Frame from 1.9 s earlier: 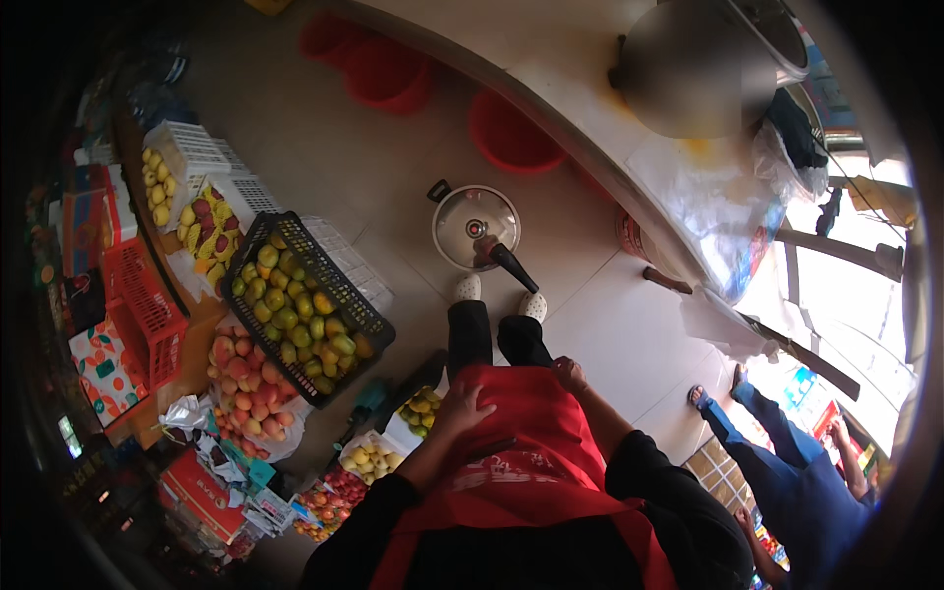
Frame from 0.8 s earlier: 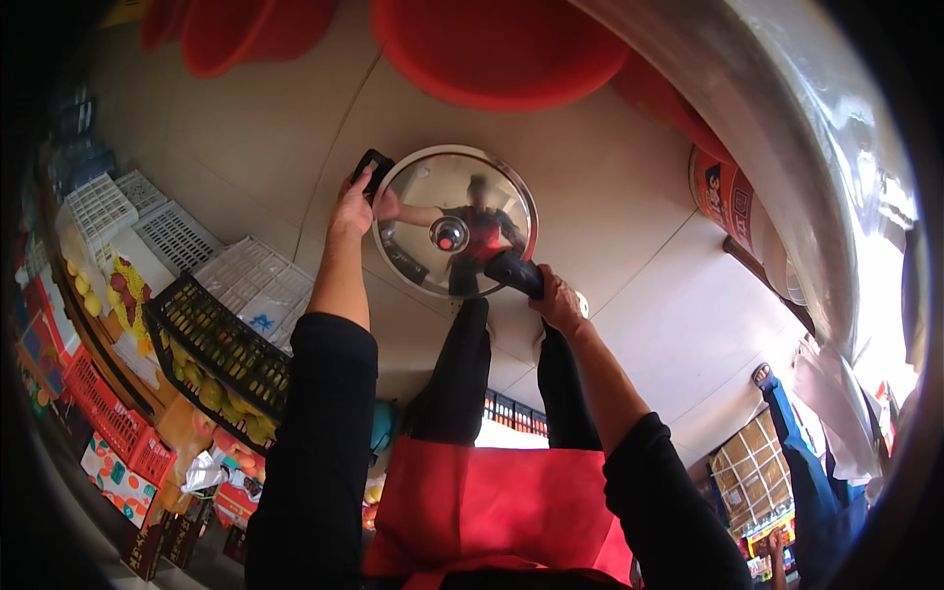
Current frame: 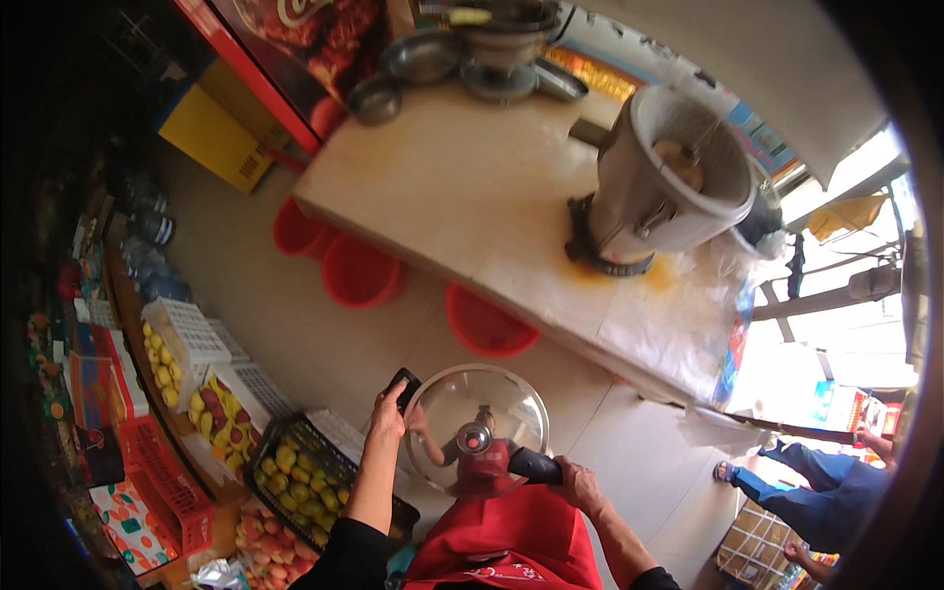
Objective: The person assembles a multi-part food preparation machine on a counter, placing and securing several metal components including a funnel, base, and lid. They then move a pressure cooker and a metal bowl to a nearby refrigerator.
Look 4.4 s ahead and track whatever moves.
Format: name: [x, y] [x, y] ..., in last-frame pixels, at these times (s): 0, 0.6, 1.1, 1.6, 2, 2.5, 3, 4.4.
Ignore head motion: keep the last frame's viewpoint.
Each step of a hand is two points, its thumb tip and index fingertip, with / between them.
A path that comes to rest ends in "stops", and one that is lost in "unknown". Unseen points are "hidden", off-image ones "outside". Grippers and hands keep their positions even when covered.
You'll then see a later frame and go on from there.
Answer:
pressure cooker with black handles: [476, 429] [446, 262] [405, 150] [398, 128] stops
steel colander basin with ladle and skimmer: [506, 21] [506, 21] [506, 21] [506, 21] [500, 21] [508, 4] [524, 99] [523, 180]
large steel bowl: [504, 43] [504, 43] [504, 43] [504, 43] [504, 43] [504, 43] [504, 43] [474, 16]
left hand: [401, 381]/[404, 379] [368, 210]/[376, 214] [388, 104]/[387, 108] [409, 80]/[402, 77] [464, 26]/[458, 34] [451, 20]/[446, 19] [466, 116]/[461, 114] [443, 36]/[446, 41]
right hand: [549, 484]/[555, 461] [521, 355]/[530, 328] [423, 243]/[448, 233] [389, 222]/[417, 219] [405, 214]/[423, 220] [472, 266]/[478, 270] [502, 341]/[505, 345] [501, 388]/[497, 391]

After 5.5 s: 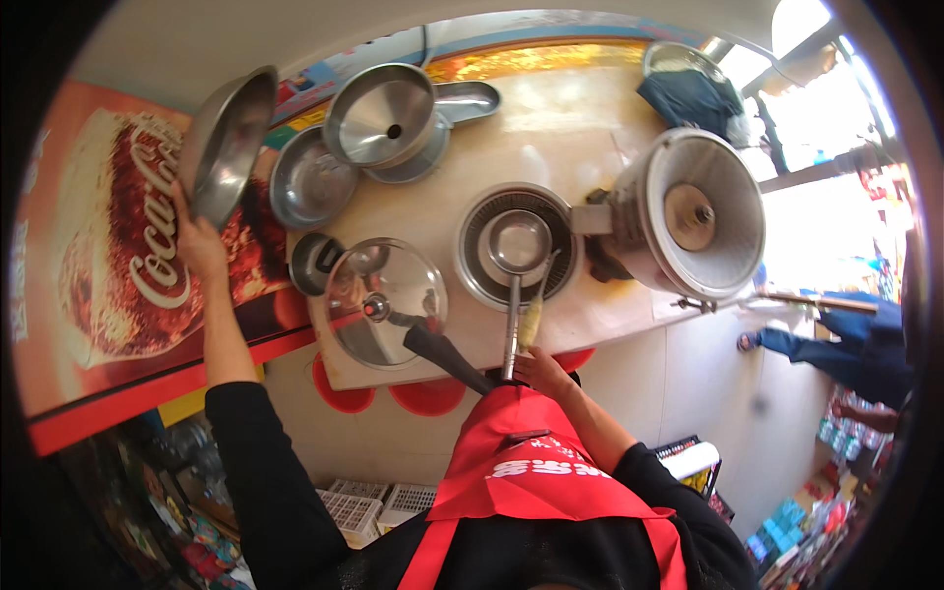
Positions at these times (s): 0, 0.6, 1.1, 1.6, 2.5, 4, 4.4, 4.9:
steel colander basin with ladle and skimmer: [518, 246] [516, 248] [519, 248] [516, 248] [559, 125] stops
large steel bowl: [229, 147] [220, 157] [331, 210] [366, 276] [437, 259] [474, 277] stops
steel funnel hopper: [381, 117] [381, 117] [381, 117] [381, 117] [381, 117] [388, 114] [517, 257] [525, 249]
left hand: [196, 216]/[175, 183] [192, 230]/[162, 205] [320, 293]/[307, 282] [357, 357]/[350, 345] [414, 328]/[407, 316] [386, 173]/[389, 174] [475, 288]/[478, 280] [434, 204]/[424, 186]
right hand: [527, 349]/[513, 351] [502, 325]/[542, 310] [538, 326]/[565, 301] [553, 285]/[547, 294] [589, 196]/[560, 188] [707, 256]/[697, 258] stops

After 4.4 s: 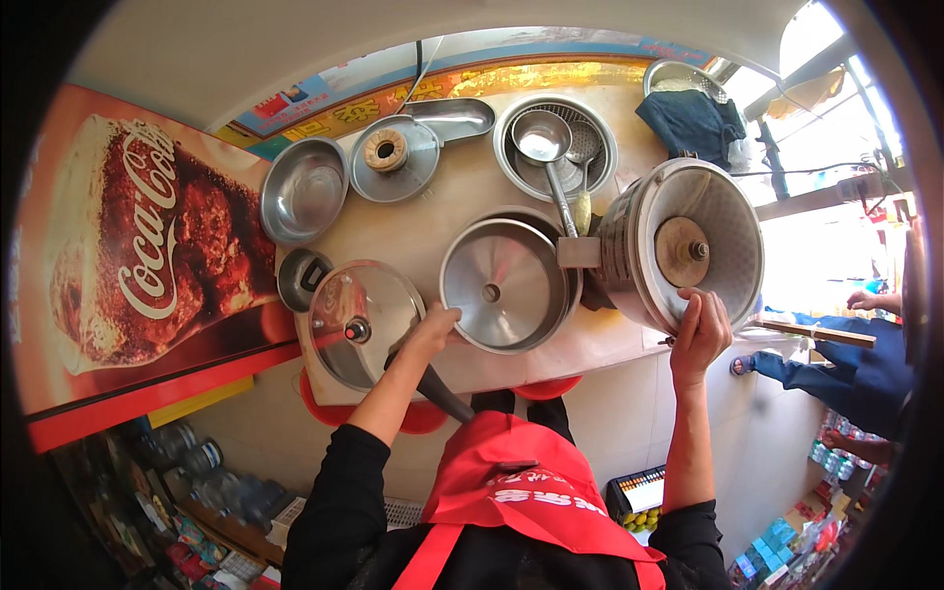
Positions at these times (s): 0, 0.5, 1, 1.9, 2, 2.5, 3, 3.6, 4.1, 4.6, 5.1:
metal grinder lid with spout: [394, 158] [394, 158] [395, 160] [397, 132] [413, 126] [840, 309] [728, 320] [703, 304] [717, 307] stops
metal grinder machine body: [677, 249] [672, 252] [674, 260] [674, 248] [671, 244] [653, 248] [635, 251] [635, 251] [638, 248] [565, 247] [595, 253]
left hand: [459, 314]/[463, 305] [422, 225]/[413, 206] [401, 202]/[404, 199] [366, 100]/[363, 83] [369, 93]/[362, 66] [881, 322]/[861, 242] [707, 300]/[703, 298] [628, 329]/[614, 322] [613, 269]/[587, 230] [483, 263]/[471, 238] [524, 265]/[504, 231]
right hand: [697, 295]/[686, 296] [700, 299]/[689, 301] [710, 311]/[696, 318] [674, 297]/[680, 305] [669, 297]/[676, 304] [836, 372]/[826, 320] [755, 313]/[750, 314] [726, 295]/[728, 292] [612, 337]/[620, 310] [584, 289]/[583, 268] [630, 318]/[633, 310]

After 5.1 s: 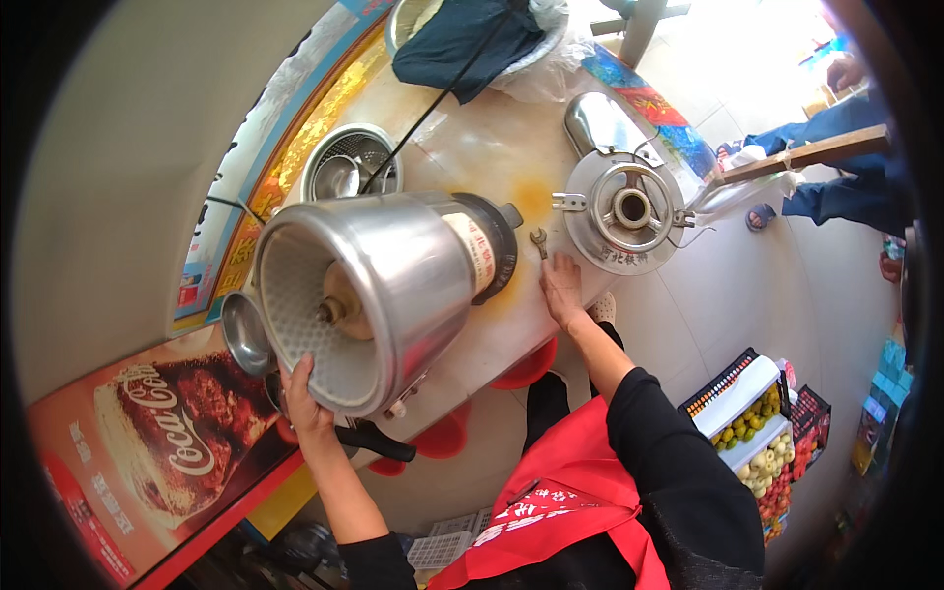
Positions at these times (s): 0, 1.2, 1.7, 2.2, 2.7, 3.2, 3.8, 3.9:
metal grinder machine body: [379, 292] [387, 266] stops
small metal wrench: [541, 246] [407, 255] [410, 235] [407, 228] [413, 241] [411, 228] [403, 241] [404, 243]
left hand: [306, 360]/[294, 334] [403, 320]/[325, 321] [460, 359]/[410, 336] [447, 349]/[430, 326] [442, 349]/[430, 332] [473, 349]/[436, 309] [468, 338]/[440, 304] [468, 338]/[440, 304]
right hand: [544, 276]/[543, 266] [462, 260]/[429, 235] [449, 235]/[425, 218] [454, 216]/[406, 210] [456, 256]/[419, 232] [452, 216]/[403, 210] [449, 238]/[402, 223] [448, 240]/[403, 223]

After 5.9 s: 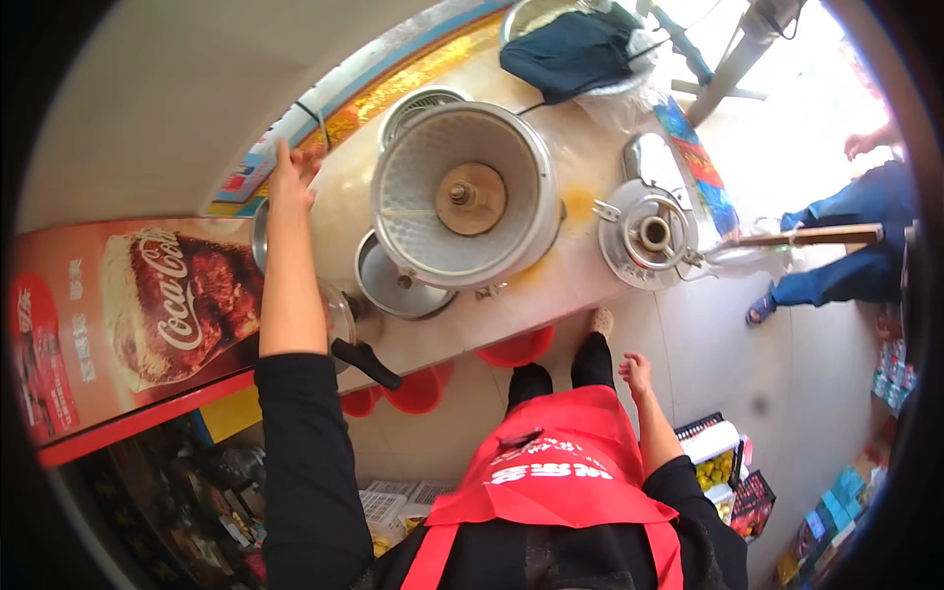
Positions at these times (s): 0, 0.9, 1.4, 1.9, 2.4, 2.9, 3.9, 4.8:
metal grinder lid with spout: [647, 233] [628, 249] [664, 298] [434, 218] [437, 205] [438, 201] [455, 194] [459, 191]
left hand: [302, 145]/[301, 148] [617, 270]/[618, 267] [640, 361]/[662, 332] [395, 214]/[418, 184] [391, 177]/[400, 165] [392, 201]/[401, 177] [431, 281]/[391, 234] [427, 278]/[416, 256]
right hand: [630, 358]/[624, 353] [647, 237]/[654, 241] [732, 258]/[726, 266] [569, 144]/[552, 155] [500, 152]/[493, 163] [495, 160]/[492, 169] [602, 132]/[626, 127] [600, 153]/[638, 148]

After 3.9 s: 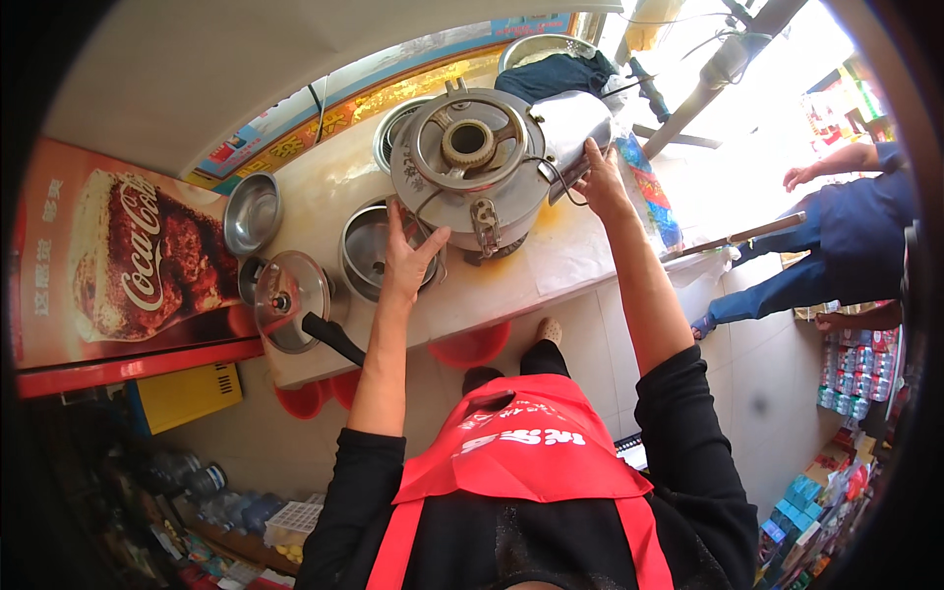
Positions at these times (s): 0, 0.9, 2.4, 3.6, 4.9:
left hand: [447, 228]/[409, 192] [434, 235]/[419, 221] [490, 259]/[486, 247] [468, 256]/[465, 245] [467, 235]/[408, 209]
right hand: [585, 140]/[600, 142] [584, 152]/[607, 158] [533, 227]/[533, 221] [542, 223]/[529, 231] [594, 118]/[612, 125]

